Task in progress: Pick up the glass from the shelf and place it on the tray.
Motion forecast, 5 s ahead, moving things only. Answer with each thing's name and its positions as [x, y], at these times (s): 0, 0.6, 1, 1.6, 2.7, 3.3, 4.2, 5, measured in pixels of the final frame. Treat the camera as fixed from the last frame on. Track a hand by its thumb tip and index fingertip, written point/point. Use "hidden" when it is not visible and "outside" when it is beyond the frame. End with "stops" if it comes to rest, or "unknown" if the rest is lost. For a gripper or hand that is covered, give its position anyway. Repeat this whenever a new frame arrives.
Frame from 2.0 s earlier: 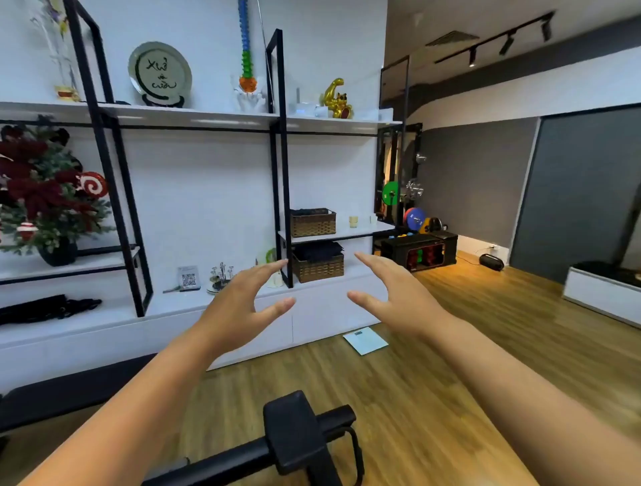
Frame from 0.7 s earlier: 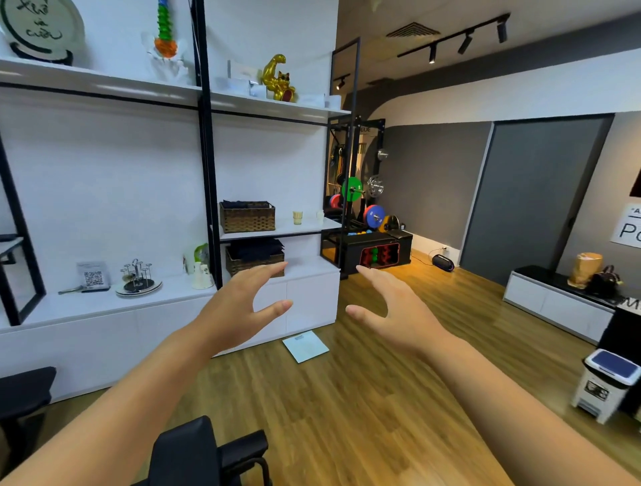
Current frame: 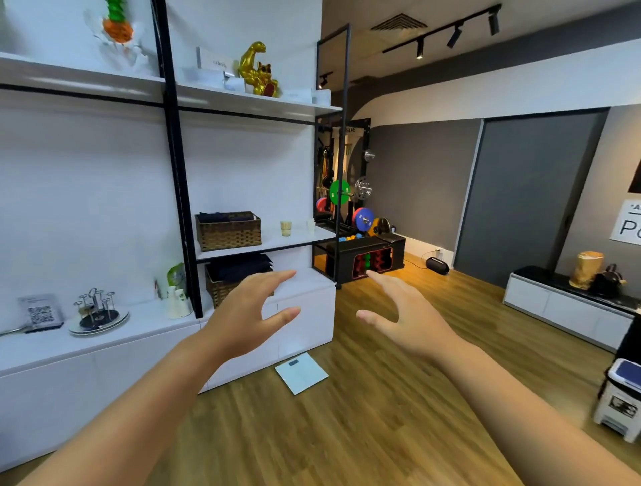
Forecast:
left hand: [297, 306]/[294, 267] [338, 223]/[331, 199] [336, 208]/[329, 189] [292, 185]/[287, 172] [296, 185]/[290, 176] [280, 200]/[277, 193] [279, 229]/[275, 223] [277, 232]/[270, 227]
right hand: [358, 310]/[368, 267] [369, 217]/[370, 191] [353, 208]/[354, 184] [321, 189]/[324, 172] [309, 188]/[310, 178] [293, 200]/[295, 194] [286, 227]/[293, 221] [280, 229]/[281, 223]

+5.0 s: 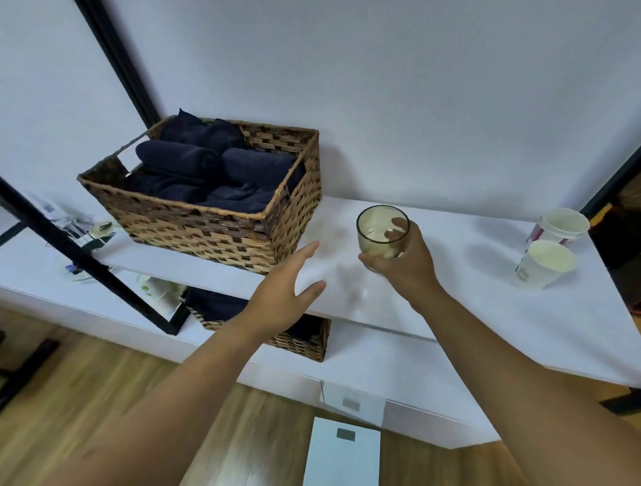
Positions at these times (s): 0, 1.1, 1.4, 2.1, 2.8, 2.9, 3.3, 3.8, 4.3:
olive-tinted drinking glass: [382, 236] outside outside outside outside outside outside [7, 211] [39, 226]
left hand: [322, 281]/[315, 242] outside outside outside outside outside outside outside [17, 245]/[14, 231]
right hand: [358, 257]/[390, 223] outside outside outside outside outside outside outside/[20, 196] [28, 233]/[41, 214]

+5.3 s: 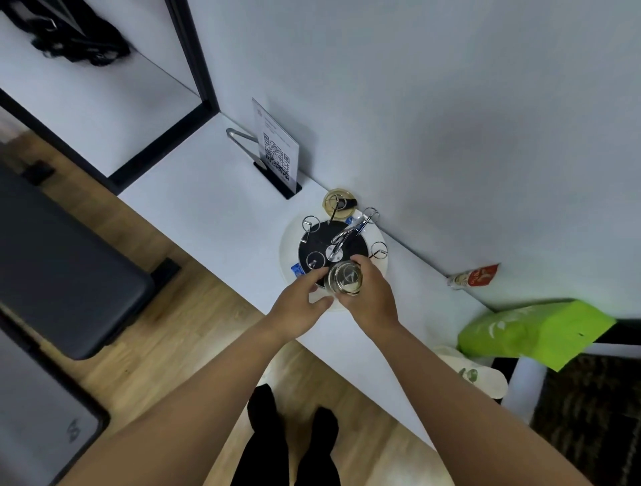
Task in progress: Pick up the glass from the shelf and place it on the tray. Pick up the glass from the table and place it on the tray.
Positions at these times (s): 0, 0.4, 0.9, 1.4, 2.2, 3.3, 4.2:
left hand: [329, 297]/[327, 267] [335, 296]/[335, 268] [323, 304]/[325, 275] [312, 327]/[315, 278] outside unknown
right hand: [331, 291]/[351, 259] [335, 297]/[353, 258] [348, 298]/[368, 258] [341, 343]/[350, 286] outside unknown

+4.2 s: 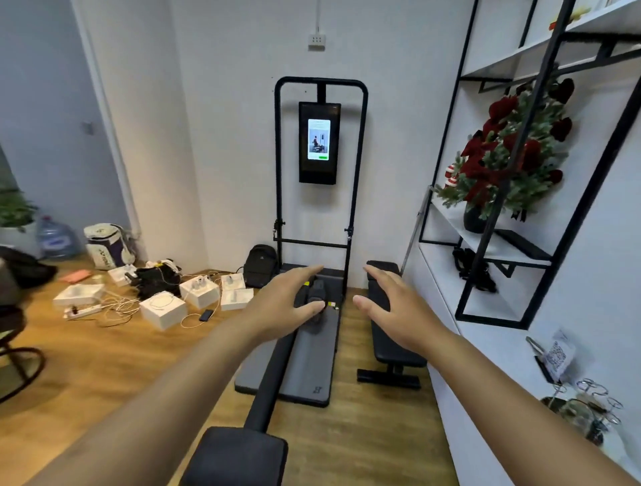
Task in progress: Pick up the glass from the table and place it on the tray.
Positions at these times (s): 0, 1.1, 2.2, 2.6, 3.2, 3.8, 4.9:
left hand: [318, 301]/[316, 260] outside outside outside outside outside outside
right hand: [353, 295]/[360, 262] outside outside outside outside outside outside

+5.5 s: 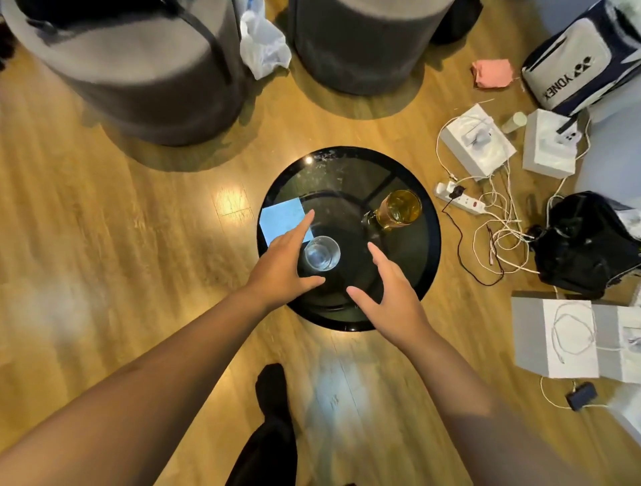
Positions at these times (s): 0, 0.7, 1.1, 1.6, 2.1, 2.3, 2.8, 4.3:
clear glass with cartoon eyes: [322, 255] [325, 254] [325, 245] [368, 223] hidden hidden hidden hidden
left hand: [327, 280]/[310, 212] [336, 272]/[324, 217] [344, 268]/[321, 195] [432, 294]/[410, 78] unknown
right hand: [345, 285]/[370, 237] [349, 286]/[368, 243] [348, 283]/[370, 232] [365, 289]/[393, 184] unknown

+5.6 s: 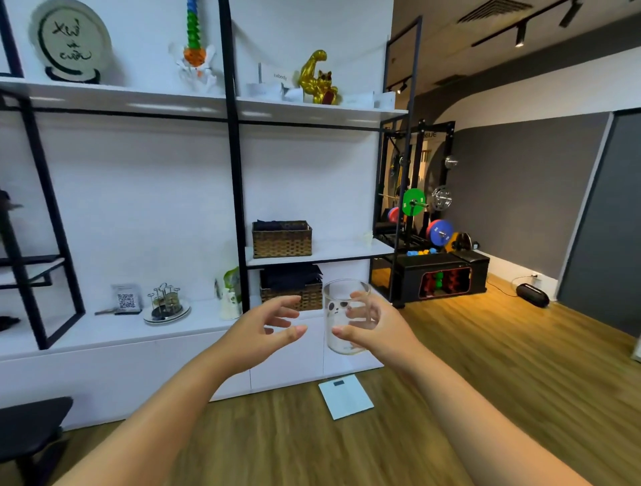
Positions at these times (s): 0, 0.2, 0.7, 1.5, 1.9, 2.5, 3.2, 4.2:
clear glass with cartoon eyes: [349, 317] [344, 302] [352, 264] [311, 236] [285, 233] [240, 232] [186, 237] [146, 228]
left hand: [305, 327]/[301, 297] [319, 319]/[311, 285] [322, 272]/[314, 253] [276, 248]/[274, 233] [257, 245]/[253, 232] [233, 228]/[222, 223] [192, 231]/[165, 214] [150, 224]/[129, 209]
right hand: [331, 331]/[348, 295] [333, 314]/[344, 285] [346, 272]/[349, 254] [306, 240]/[307, 229] [279, 237]/[282, 226] [237, 237]/[236, 228] [183, 246]/[182, 237] [146, 237]/[149, 226]

